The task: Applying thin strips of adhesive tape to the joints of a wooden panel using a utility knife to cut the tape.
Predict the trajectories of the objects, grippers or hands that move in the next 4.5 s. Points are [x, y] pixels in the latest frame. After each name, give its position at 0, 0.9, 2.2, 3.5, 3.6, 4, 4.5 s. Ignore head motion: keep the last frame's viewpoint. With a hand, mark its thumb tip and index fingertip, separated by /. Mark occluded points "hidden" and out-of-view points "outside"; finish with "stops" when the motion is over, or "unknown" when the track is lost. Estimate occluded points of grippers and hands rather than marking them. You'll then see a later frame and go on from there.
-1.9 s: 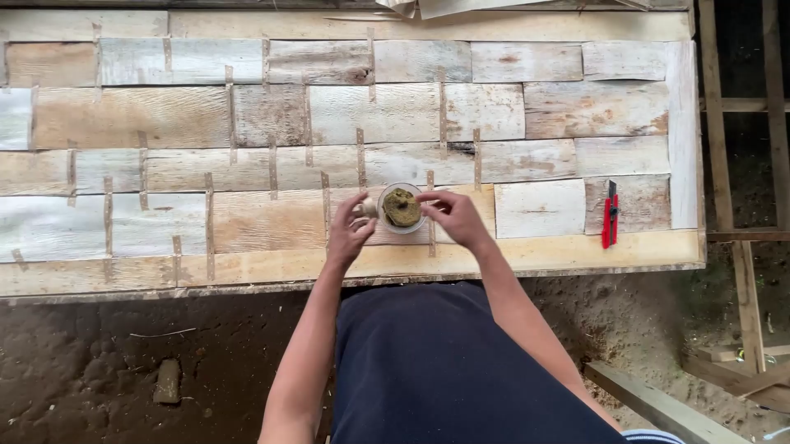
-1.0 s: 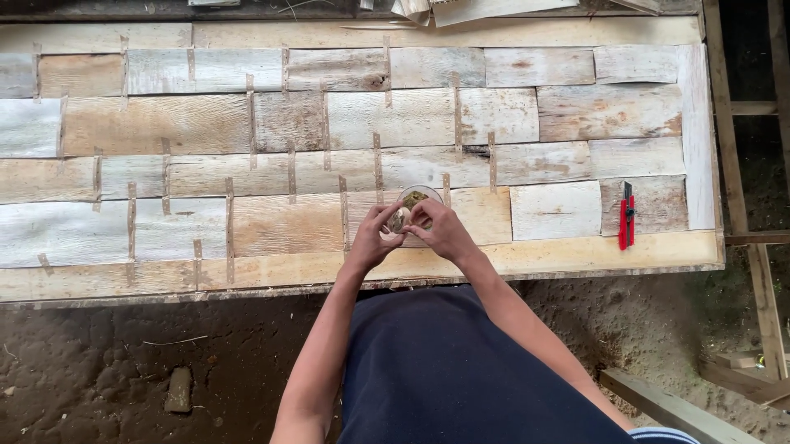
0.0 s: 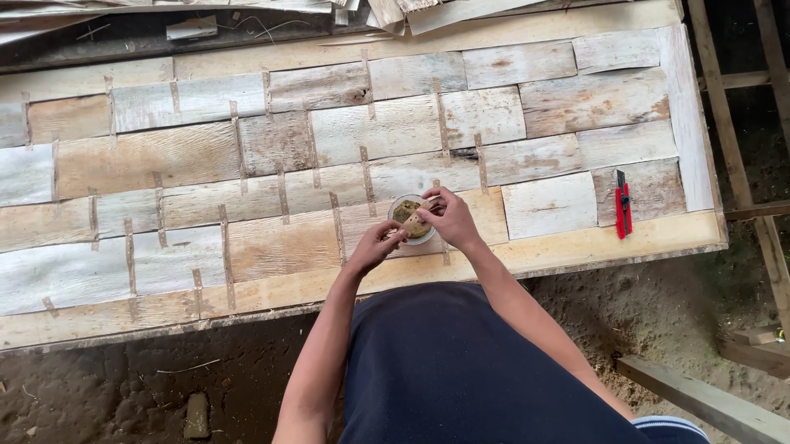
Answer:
small roll of brown tape: [397, 234] [396, 237] [398, 248] stops
right hand: [418, 212]/[422, 197] [429, 196]/[438, 185] [427, 205]/[426, 207] [401, 241]/[405, 232] [399, 241]/[406, 234] [399, 240]/[402, 230] [400, 239]/[399, 227]

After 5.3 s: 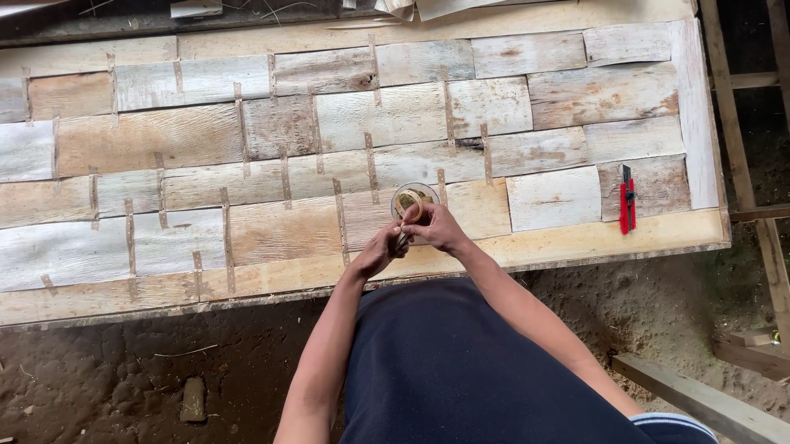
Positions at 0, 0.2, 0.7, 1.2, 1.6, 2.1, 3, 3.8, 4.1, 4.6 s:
small roll of brown tape: [399, 241] [400, 244] [367, 234] [362, 231] stops
strip of perforated brown tape: [411, 213] [412, 214] [456, 192] [476, 191] [483, 187] [480, 175] [404, 200] stops
left hand: [401, 229]/[412, 228] [399, 231]/[410, 227] [375, 220]/[379, 222] [388, 222]/[375, 221] [390, 210]/[388, 201] [398, 209]/[386, 202] [396, 229]/[401, 225] [420, 240]/[422, 205] stops
right hand: [401, 230]/[404, 218] [399, 232]/[403, 220] [441, 194]/[445, 189] [460, 198]/[465, 192] [471, 197]/[478, 194] [481, 187]/[485, 187] [428, 208]/[424, 207] [431, 207]/[428, 212] stops

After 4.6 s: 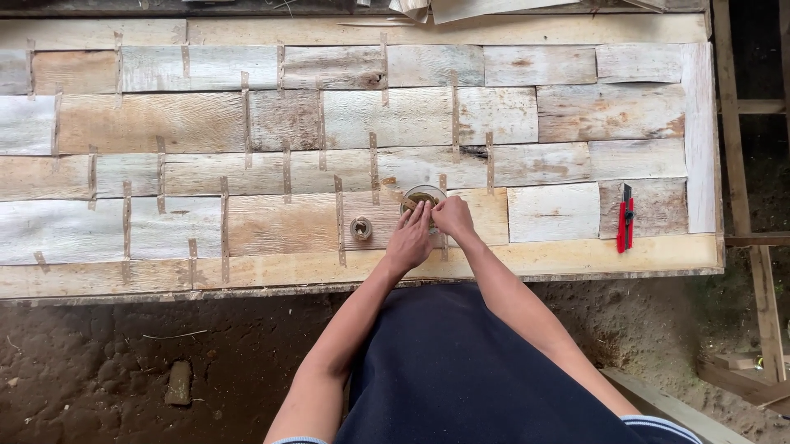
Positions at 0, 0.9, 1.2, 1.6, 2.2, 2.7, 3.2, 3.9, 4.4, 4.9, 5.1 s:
strip of perforated brown tape: [411, 201] [417, 206] [418, 209] [421, 210] [434, 216] [447, 218] [520, 199] [538, 199] [559, 185] [570, 177] [571, 173]
left hand: [426, 243]/[429, 205] [423, 240]/[425, 203] [423, 239]/[425, 207] [423, 240]/[424, 206] [423, 241]/[420, 204] [425, 240]/[422, 206] [414, 233]/[409, 192] [533, 200]/[540, 196] [548, 200]/[559, 181] [563, 176]/[553, 155] [567, 175]/[558, 154]
right hand: [437, 213]/[431, 218] [439, 216]/[436, 219] [439, 219]/[438, 219] [447, 220]/[445, 220] [462, 224]/[463, 224] [480, 226]/[482, 227] [538, 204]/[534, 205] [559, 189]/[559, 211] [581, 181]/[576, 197] [587, 180]/[581, 170] [584, 178]/[579, 171]

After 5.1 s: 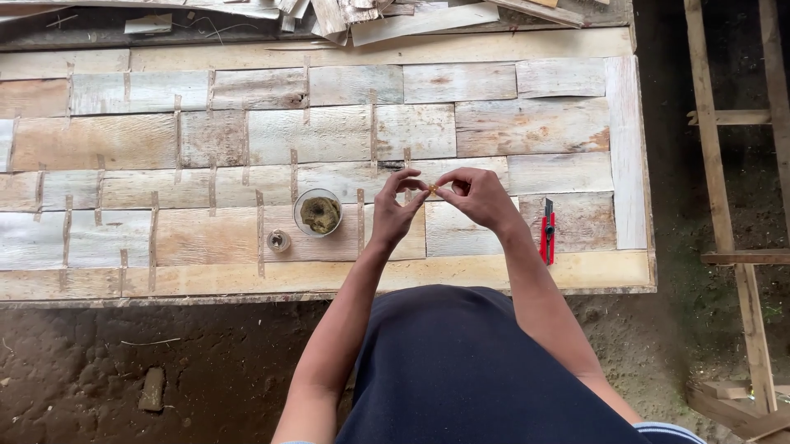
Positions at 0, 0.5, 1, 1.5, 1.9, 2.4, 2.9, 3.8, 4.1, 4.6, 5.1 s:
strip of perforated brown tape: [432, 190] [432, 193] [430, 204] [437, 202] [427, 217] [427, 235] [428, 236] [428, 234] stops
left hand: [432, 192]/[420, 172] [428, 217]/[425, 179] [426, 218]/[428, 186] [425, 232]/[426, 201] [421, 264]/[413, 243] [426, 279]/[414, 268] [429, 279]/[416, 269] [427, 280]/[417, 271] [429, 274]/[422, 266] [423, 281]/[430, 264] [419, 285]/[431, 265]
right hand: [442, 195]/[438, 189] [443, 196]/[439, 192] [441, 204]/[436, 199] [452, 186]/[449, 182] [434, 177]/[434, 174] [426, 193]/[428, 193] stops

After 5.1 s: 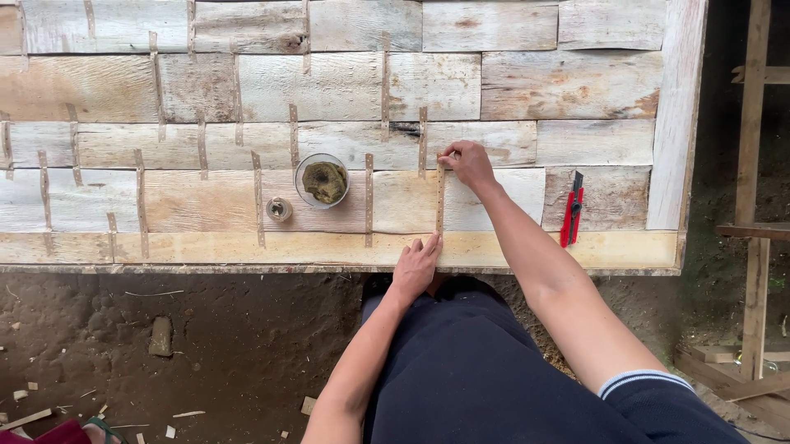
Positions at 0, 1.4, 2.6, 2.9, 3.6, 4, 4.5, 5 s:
left hand: [428, 262]/[441, 241] [429, 268]/[441, 242] [425, 259]/[433, 226] [423, 259]/[438, 226] [428, 259]/[440, 241] stops
right hand: [440, 160]/[442, 157] [436, 178]/[452, 149] [460, 243]/[438, 229] [458, 253]/[440, 243] [457, 252]/[436, 234] [457, 240]/[436, 220] [449, 199]/[436, 176] [448, 206]/[436, 185]

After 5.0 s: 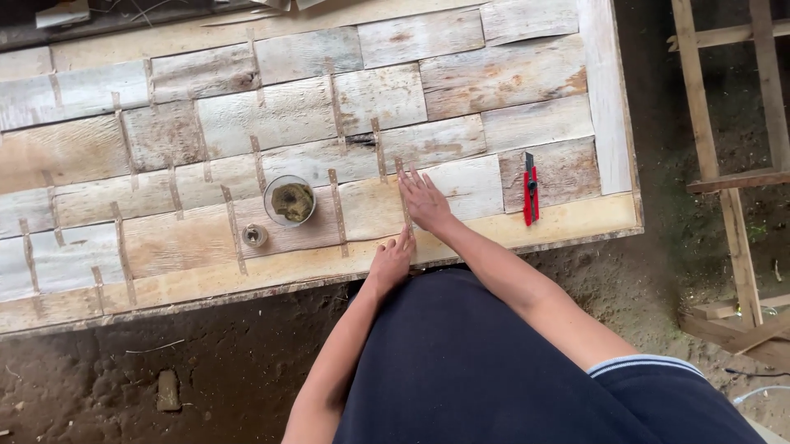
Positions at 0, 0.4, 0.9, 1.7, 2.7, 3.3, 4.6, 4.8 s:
small roll of brown tape: [254, 236] [254, 236] [254, 236] [254, 236] [252, 234] [259, 225] [343, 212] [343, 208]
clear cup holding a sponge: [290, 201] [290, 201] [290, 201] [290, 201] [292, 206] [347, 228] [359, 200] [359, 200]
red utility knife: [530, 191] [530, 191] [530, 186] [393, 176] [358, 172] stops
left hand: [403, 257]/[412, 239] [403, 257]/[413, 239] [401, 263]/[414, 251] [350, 276]/[345, 276] [253, 253]/[246, 224] [265, 235]/[251, 212] [360, 224]/[345, 192] [359, 222]/[341, 191]
right hand: [410, 197]/[397, 180] [422, 227]/[407, 219] [517, 195]/[537, 183] [387, 187]/[395, 176] [313, 211]/[316, 199] [367, 222]/[363, 214] [350, 205]/[347, 192] [347, 222]/[335, 192]

